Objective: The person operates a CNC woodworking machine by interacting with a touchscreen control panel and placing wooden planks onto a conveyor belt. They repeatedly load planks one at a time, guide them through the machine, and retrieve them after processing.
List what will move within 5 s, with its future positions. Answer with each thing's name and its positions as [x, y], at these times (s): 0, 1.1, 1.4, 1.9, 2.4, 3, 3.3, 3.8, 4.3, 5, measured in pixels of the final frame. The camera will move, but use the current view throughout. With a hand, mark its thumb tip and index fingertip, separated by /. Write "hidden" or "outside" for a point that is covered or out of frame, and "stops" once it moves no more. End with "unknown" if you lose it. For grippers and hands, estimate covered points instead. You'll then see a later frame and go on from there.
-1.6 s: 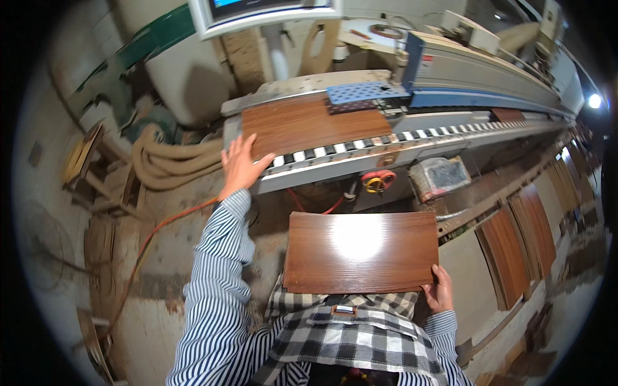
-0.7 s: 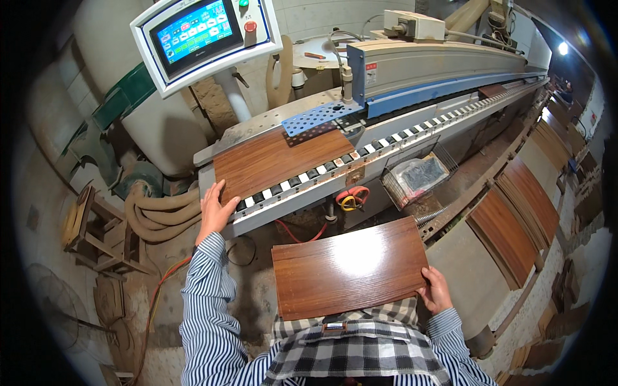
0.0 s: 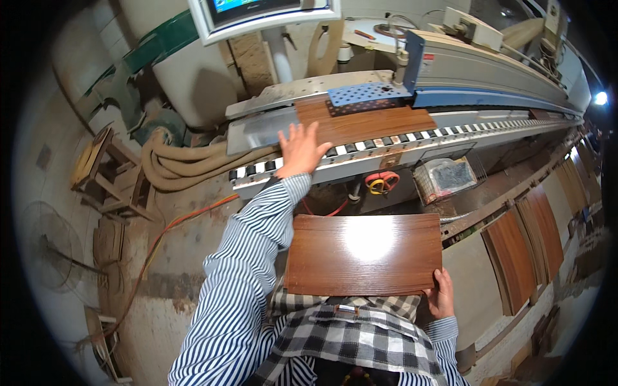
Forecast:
brown wood-grain plank: [365, 122] [555, 117] stops
brown wood-grain plank: [365, 254] [273, 152] [269, 131] [342, 122] [380, 135] [367, 130] [339, 125] [344, 118] [364, 117] [536, 110]
brown wood-grain plank: hidden [353, 254] [353, 254] [356, 254] [357, 250] [353, 251] [357, 255] [358, 255] [359, 256] [366, 250]
left hand: [329, 145]/[313, 124] [289, 174]/[280, 151] [281, 160]/[274, 142] [265, 161]/[250, 143] [256, 159]/[242, 141] [247, 162]/[238, 143] [253, 164]/[241, 145] [258, 163]/[244, 143] [290, 155]/[273, 133] [296, 151]/[293, 135]
right hand: [437, 271]/[432, 265] [404, 156]/[393, 155] [428, 230]/[429, 215] [426, 268]/[430, 269] [428, 264]/[423, 264] [424, 267]/[419, 264] [429, 269]/[423, 265] [429, 269]/[424, 265] [428, 269]/[425, 265] [444, 276]/[437, 261]

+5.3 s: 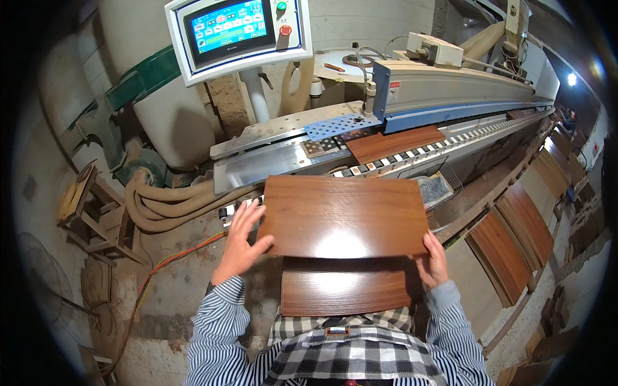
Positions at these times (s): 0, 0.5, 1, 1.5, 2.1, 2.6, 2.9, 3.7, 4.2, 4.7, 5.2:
brown wood-grain plank: [345, 217] [296, 174] [300, 161] [300, 161] [300, 160] [305, 160] [310, 159] [355, 149] [435, 142] stops
brown wood-grain plank: [348, 285] [348, 285] [352, 278] [353, 277] [353, 275] [352, 277] [351, 277] [351, 277] [356, 274] [329, 205] [296, 162]
left hand: [272, 239]/[264, 209] [260, 208]/[247, 191] [266, 193]/[247, 176] unknown
right hand: [426, 235]/[418, 223] [407, 225]/[402, 215] [415, 287]/[418, 282] [421, 280]/[423, 284] [422, 279]/[417, 280] [420, 281]/[415, 280] [420, 282]/[415, 280] [419, 283]/[415, 280] [429, 289]/[422, 277] [407, 219]/[397, 210] [414, 251]/[415, 239]

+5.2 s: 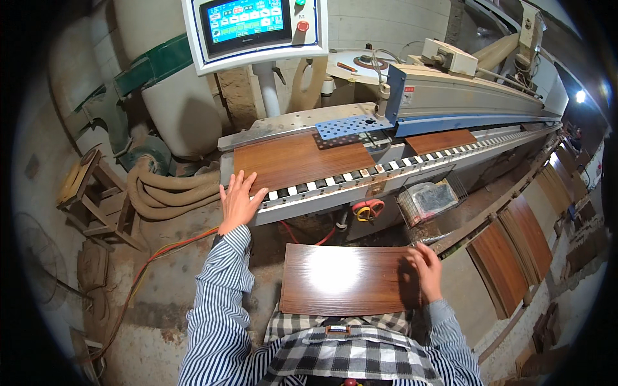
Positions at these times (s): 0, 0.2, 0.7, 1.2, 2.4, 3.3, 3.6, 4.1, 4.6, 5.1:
brown wood-grain plank: [302, 160] [307, 159] [299, 162] [299, 162] [299, 162] [315, 158] [340, 154] [489, 131] stops
brown wood-grain plank: [350, 279] [350, 279] [350, 279] [350, 279] [350, 279] [348, 280] [354, 280] [375, 261] [318, 193] [307, 160]
left hand: [265, 192]/[253, 175] [269, 190]/[256, 174] [281, 127]/[276, 123] [268, 143]/[257, 129] [328, 145]/[335, 140] [258, 191]/[254, 178] [298, 182]/[288, 166] [301, 176]/[301, 167] [265, 231]/[255, 209] [261, 191]/[249, 179]
right hand: [416, 256]/[417, 244] [420, 291]/[428, 280] [312, 257]/[315, 213] [252, 254]/[235, 244] outside [413, 290]/[413, 290] [426, 290]/[425, 291] [447, 287]/[443, 274] [397, 199]/[391, 192] [418, 261]/[421, 250]

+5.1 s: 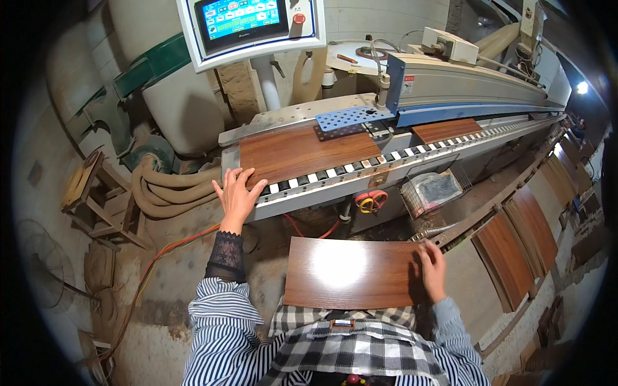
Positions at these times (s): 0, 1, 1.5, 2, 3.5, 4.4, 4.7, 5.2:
brown wood-grain plank: [309, 152] [310, 151] [310, 151] [313, 152] [452, 130] stops
brown wood-grain plank: [354, 273] [353, 271] [352, 271] [353, 272] [364, 235] [305, 153] stops
left hand: [263, 183]/[251, 172] [265, 185]/[248, 167] [260, 186]/[247, 169] [256, 186]/[245, 169] [279, 198]/[270, 170] [264, 183]/[249, 175] [261, 186]/[244, 170] [258, 187]/[241, 171]
right hand: [422, 253]/[425, 241] [419, 280]/[414, 277] [417, 280]/[413, 278] [415, 281]/[410, 278] [438, 269]/[432, 253] [388, 220]/[379, 214] [416, 247]/[410, 242] [390, 270]/[394, 256]

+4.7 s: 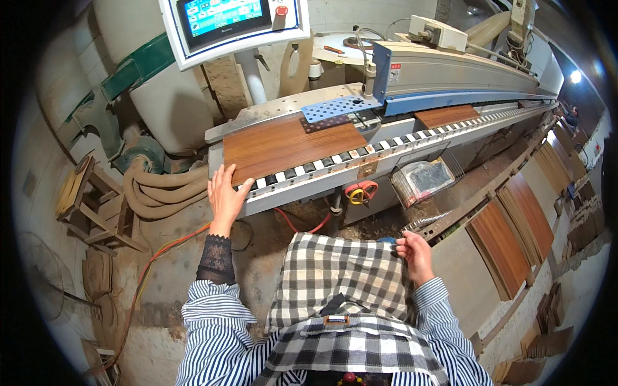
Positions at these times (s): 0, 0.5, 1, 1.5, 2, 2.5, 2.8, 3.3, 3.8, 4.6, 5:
brown wood-grain plank: [293, 148] [293, 148] [299, 150] [299, 150] [299, 150] [299, 150] [299, 150] [299, 150] [299, 150] [306, 143] [342, 137]
left hand: [249, 181]/[232, 167] [247, 182]/[229, 168] [382, 253]/[385, 222] [431, 271]/[447, 265] [398, 304]/[406, 289] [445, 264]/[447, 256] [398, 317]/[418, 308] [399, 291]/[406, 282] [447, 321]/[445, 320] [252, 181]/[243, 163] [294, 163]/[284, 146]
right hand: [409, 238]/[404, 233] [384, 261]/[388, 247] [414, 180]/[408, 173] [394, 183]/[394, 178] [480, 152]/[480, 148] [446, 158]/[444, 153] [459, 173]/[457, 170] [456, 124]/[457, 118] [293, 273]/[295, 268] [392, 282]/[387, 277] [418, 294]/[414, 288]

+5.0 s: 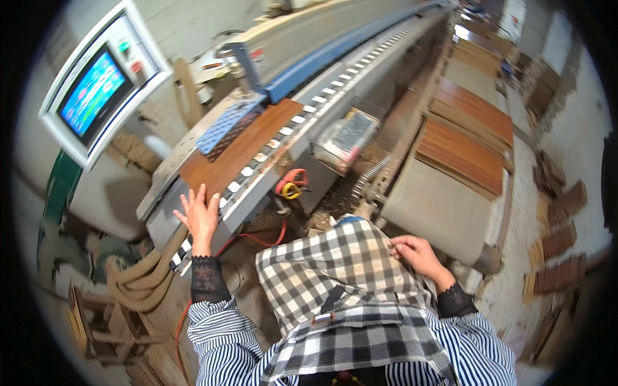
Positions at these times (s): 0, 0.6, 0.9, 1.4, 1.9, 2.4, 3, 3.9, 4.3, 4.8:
brown wood-grain plank: [241, 150] [368, 48] [368, 48] [368, 48] [368, 48] [368, 48] [368, 48] [368, 48] hidden hidden
brown wood-grain plank: hidden hidden hidden hidden hidden hidden hidden [289, 248] [222, 195] [209, 183]
stack of brown planks: [461, 157] [461, 157] [456, 154] [457, 149] [456, 179] [440, 212] [294, 270] [291, 260] stops
left hand: [217, 197]/[201, 186] [386, 174]/[381, 169] [405, 156]/[396, 156] [423, 161]/[408, 156] [418, 193]/[400, 196] [405, 214]/[395, 216] [266, 319]/[262, 312] [256, 303]/[231, 296] [207, 257]/[190, 242] [190, 243]/[174, 233]
right hand: [398, 246]/[392, 242] [504, 205]/[504, 202] [500, 182]/[495, 187] [499, 181]/[493, 188] [501, 207]/[494, 212] [495, 226]/[487, 230] [353, 213]/[350, 208] [373, 205]/[363, 196] [296, 151]/[291, 154] [382, 206]/[383, 192]

